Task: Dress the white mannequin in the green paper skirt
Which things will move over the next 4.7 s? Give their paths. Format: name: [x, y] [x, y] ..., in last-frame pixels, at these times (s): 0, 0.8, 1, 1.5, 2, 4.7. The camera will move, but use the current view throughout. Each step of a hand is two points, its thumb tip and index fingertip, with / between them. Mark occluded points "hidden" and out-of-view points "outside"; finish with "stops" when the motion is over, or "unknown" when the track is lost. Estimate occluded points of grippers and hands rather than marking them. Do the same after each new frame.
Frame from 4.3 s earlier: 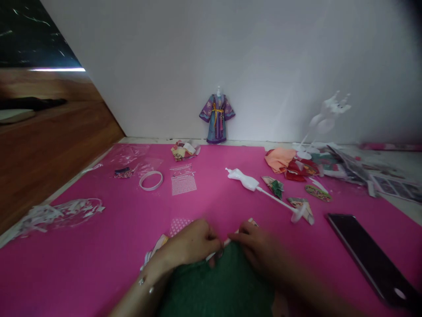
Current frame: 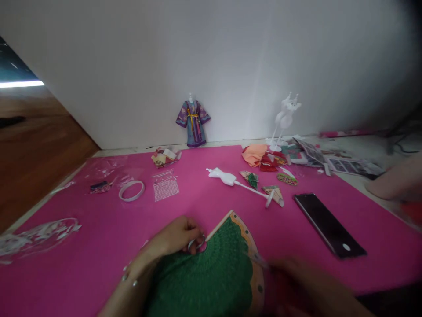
green paper skirt: [214, 275] [196, 286] [196, 286] [196, 286] [195, 286] [199, 272]
red-handled scissors: hidden [234, 265] [234, 266] [229, 264] [228, 264] [362, 227]
left hand: [202, 235]/[201, 248] [203, 233]/[203, 246] [202, 233]/[203, 246] [203, 233]/[203, 246] [202, 233]/[203, 246] [176, 201]/[174, 201]

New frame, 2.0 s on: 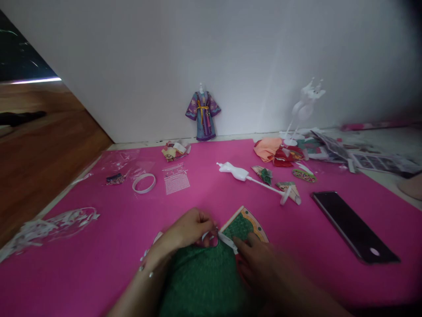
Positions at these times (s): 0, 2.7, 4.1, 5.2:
green paper skirt: [208, 277] [211, 265] [237, 241] [240, 238]
red-handled scissors: [239, 258] [392, 230] stops
left hand: [215, 227]/[216, 240] [187, 195]/[185, 194] [252, 204]/[244, 210] [240, 212]/[235, 221]

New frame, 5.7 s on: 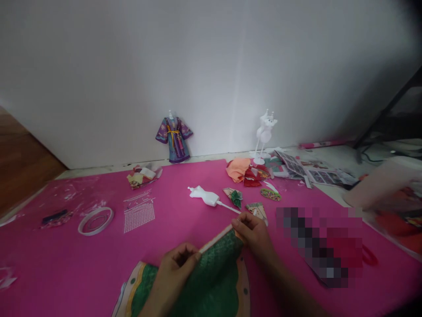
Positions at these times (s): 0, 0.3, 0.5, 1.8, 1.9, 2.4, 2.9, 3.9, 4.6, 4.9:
green paper skirt: [210, 284] [210, 285] [210, 287] [211, 295] [209, 296] [203, 304] [198, 303] [200, 307] outside outside
left hand: [201, 253]/[198, 263] [200, 255]/[197, 263] [205, 259]/[204, 258] [210, 258]/[206, 269] [210, 258]/[205, 270] [210, 260]/[205, 269] [203, 254]/[198, 262] [205, 261]/[204, 261] [212, 265]/[209, 254] [214, 264]/[210, 274]
right hand: [231, 220]/[238, 229] [231, 220]/[238, 229] [229, 223]/[236, 231] [213, 253]/[216, 258] [215, 249]/[217, 256] [219, 248]/[225, 253] [230, 235]/[236, 243] unknown

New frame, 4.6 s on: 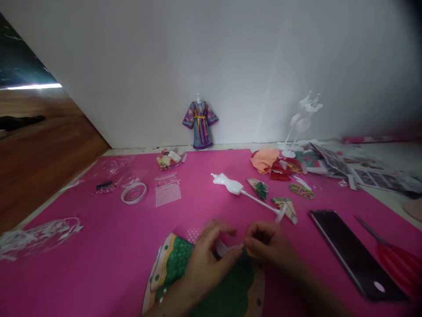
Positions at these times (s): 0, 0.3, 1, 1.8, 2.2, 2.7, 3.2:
green paper skirt: [224, 292] [225, 290] [224, 292] [224, 294] [225, 288] [222, 286] [220, 284]
left hand: [238, 247]/[235, 236] [240, 246]/[234, 255] [239, 253]/[234, 257] [238, 253]/[234, 258] [235, 248]/[231, 254] [230, 244]/[227, 250] [227, 244]/[230, 246]
right hand: [243, 239]/[250, 244] [238, 242]/[244, 248] [243, 247]/[245, 252] [239, 248]/[242, 252] [242, 240]/[248, 245] [251, 227]/[257, 236] [256, 224]/[262, 233]

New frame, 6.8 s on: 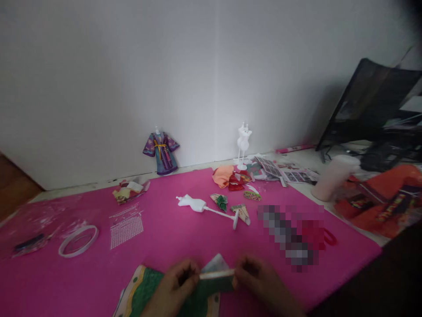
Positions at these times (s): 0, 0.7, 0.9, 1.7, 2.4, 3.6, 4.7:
green paper skirt: [194, 298] [198, 296] [200, 300] [200, 300] [199, 305] [190, 311] [188, 315]
left hand: [200, 277]/[195, 285] [199, 282]/[194, 291] [202, 287]/[197, 292] [200, 282]/[195, 293] [202, 284]/[195, 294] [201, 278]/[194, 290] [196, 277]/[191, 286]
right hand: [233, 270]/[239, 280] [234, 273]/[241, 284] [233, 275]/[241, 285] [233, 276]/[241, 286] [233, 277]/[239, 286] [237, 270]/[240, 284] [239, 279]/[241, 284]

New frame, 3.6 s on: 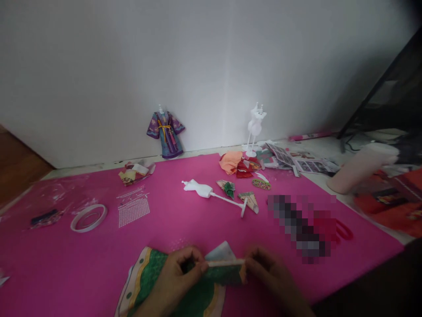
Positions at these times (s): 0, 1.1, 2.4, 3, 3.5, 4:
green paper skirt: [196, 292] [194, 296] [154, 290] [156, 289] outside [185, 310]
left hand: [207, 262]/[200, 272] [202, 261]/[197, 269] [215, 297]/[215, 302] [210, 301]/[210, 308] [207, 276]/[205, 284] [199, 263]/[197, 269]
right hand: [245, 258]/[247, 270] [246, 266]/[248, 270] [224, 297]/[225, 305] [229, 310]/outside [249, 288]/[251, 298] [251, 275]/[257, 288]

